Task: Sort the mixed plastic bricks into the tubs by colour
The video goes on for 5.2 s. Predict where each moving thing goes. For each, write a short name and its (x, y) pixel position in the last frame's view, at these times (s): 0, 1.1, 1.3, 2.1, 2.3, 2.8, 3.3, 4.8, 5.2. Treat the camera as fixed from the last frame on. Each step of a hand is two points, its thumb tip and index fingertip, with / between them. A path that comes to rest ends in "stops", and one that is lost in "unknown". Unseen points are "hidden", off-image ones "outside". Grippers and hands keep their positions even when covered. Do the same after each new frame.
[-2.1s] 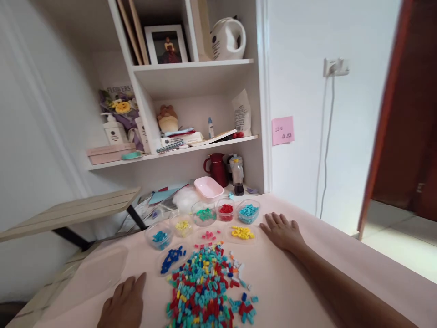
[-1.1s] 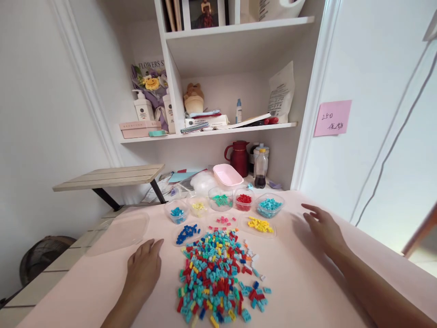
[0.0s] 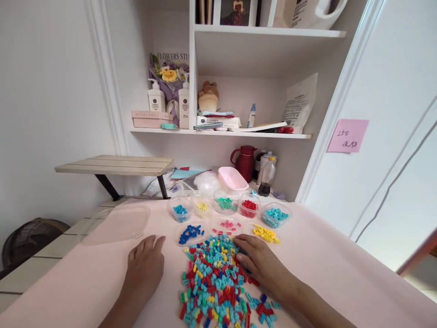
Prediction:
left hand: (154, 253)/(162, 240) (155, 255)/(163, 240) (154, 254)/(163, 240) (155, 254)/(163, 240) (155, 253)/(162, 239) (154, 252)/(161, 240) (154, 253)/(163, 240) (158, 244)/(163, 235) (159, 242)/(163, 234)
right hand: (239, 254)/(231, 243) (245, 247)/(237, 230) (242, 251)/(235, 232) (251, 240)/(240, 236) (255, 241)/(244, 236) (252, 248)/(241, 245) (234, 233)/(222, 230) (278, 271)/(263, 253) (271, 271)/(258, 256)

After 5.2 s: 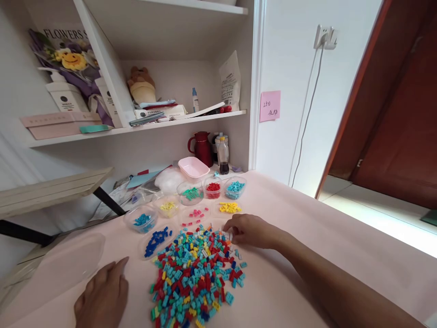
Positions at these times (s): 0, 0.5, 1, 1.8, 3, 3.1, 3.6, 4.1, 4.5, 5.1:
right hand: (236, 242)/(225, 234) (225, 232)/(215, 227) (223, 236)/(215, 231) (226, 238)/(221, 239) (226, 246)/(217, 241) (227, 246)/(218, 242) (226, 245)/(217, 243) (224, 247)/(219, 245) (219, 238)/(219, 233) (218, 240)/(220, 233)

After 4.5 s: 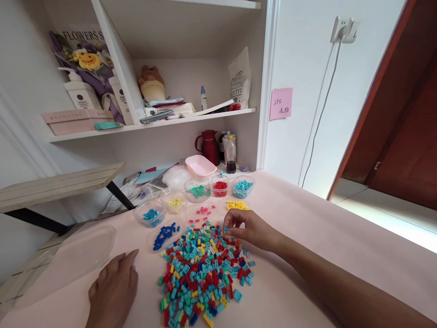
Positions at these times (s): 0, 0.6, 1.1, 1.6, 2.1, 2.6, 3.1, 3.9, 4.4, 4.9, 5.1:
small blue brick: (225, 229) (225, 230) (225, 233) (223, 227) (225, 227) (217, 237) hidden hidden hidden hidden hidden
left hand: (128, 265)/(135, 253) (128, 264)/(135, 252) (129, 266)/(135, 253) (129, 265)/(135, 252) (128, 267)/(135, 254) (125, 279)/(136, 259) (125, 282)/(137, 260) (126, 268)/(136, 255) (129, 262)/(136, 252) stops
right hand: (227, 235)/(227, 230) (226, 237)/(228, 230) (224, 239)/(229, 232) (224, 227)/(223, 228) (224, 223)/(232, 234) (214, 235)/(223, 245) (153, 207)/(151, 203) (232, 218)/(229, 221) (244, 242)/(239, 238) (252, 259)/(248, 251) (250, 257)/(247, 250)

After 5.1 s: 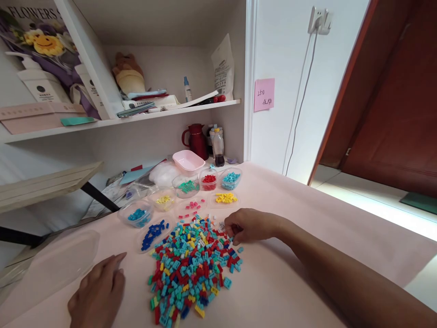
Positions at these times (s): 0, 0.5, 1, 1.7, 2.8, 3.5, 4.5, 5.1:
right hand: (238, 245)/(235, 240) (231, 236)/(228, 235) (233, 215)/(232, 215) (229, 206)/(229, 212) (237, 246)/(224, 242) (227, 232)/(226, 229) (240, 236)/(240, 233) (247, 257)/(242, 251)

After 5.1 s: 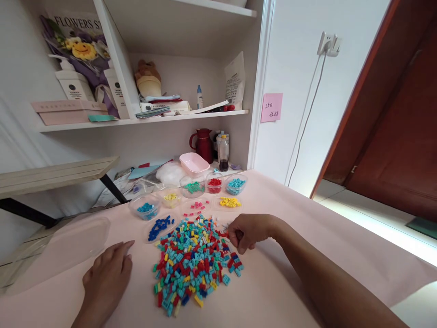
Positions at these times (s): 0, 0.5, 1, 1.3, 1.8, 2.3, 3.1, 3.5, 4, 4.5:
small turquoise brick: hidden hidden hidden hidden hidden (227, 230) (227, 228) (225, 223) (238, 193) hidden
right hand: (245, 256)/(240, 250) (231, 185)/(231, 183) (230, 205)/(231, 210) (248, 268)/(233, 252) (236, 254)/(228, 252) (228, 228)/(225, 232) (226, 220)/(224, 229) (227, 226)/(225, 222) (238, 194)/(238, 194) (238, 171)/(236, 170)

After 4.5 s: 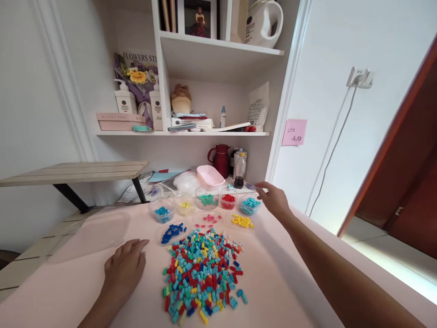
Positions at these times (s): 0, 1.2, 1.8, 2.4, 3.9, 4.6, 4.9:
small light blue brick: hidden hidden (244, 280) hidden hidden hidden (255, 252)
right hand: (256, 190)/(254, 189) (255, 291)/(249, 291) (256, 279)/(248, 279) (264, 262)/(242, 243) (259, 260)/(244, 259) (260, 256)/(247, 251) (255, 248)/(249, 248)

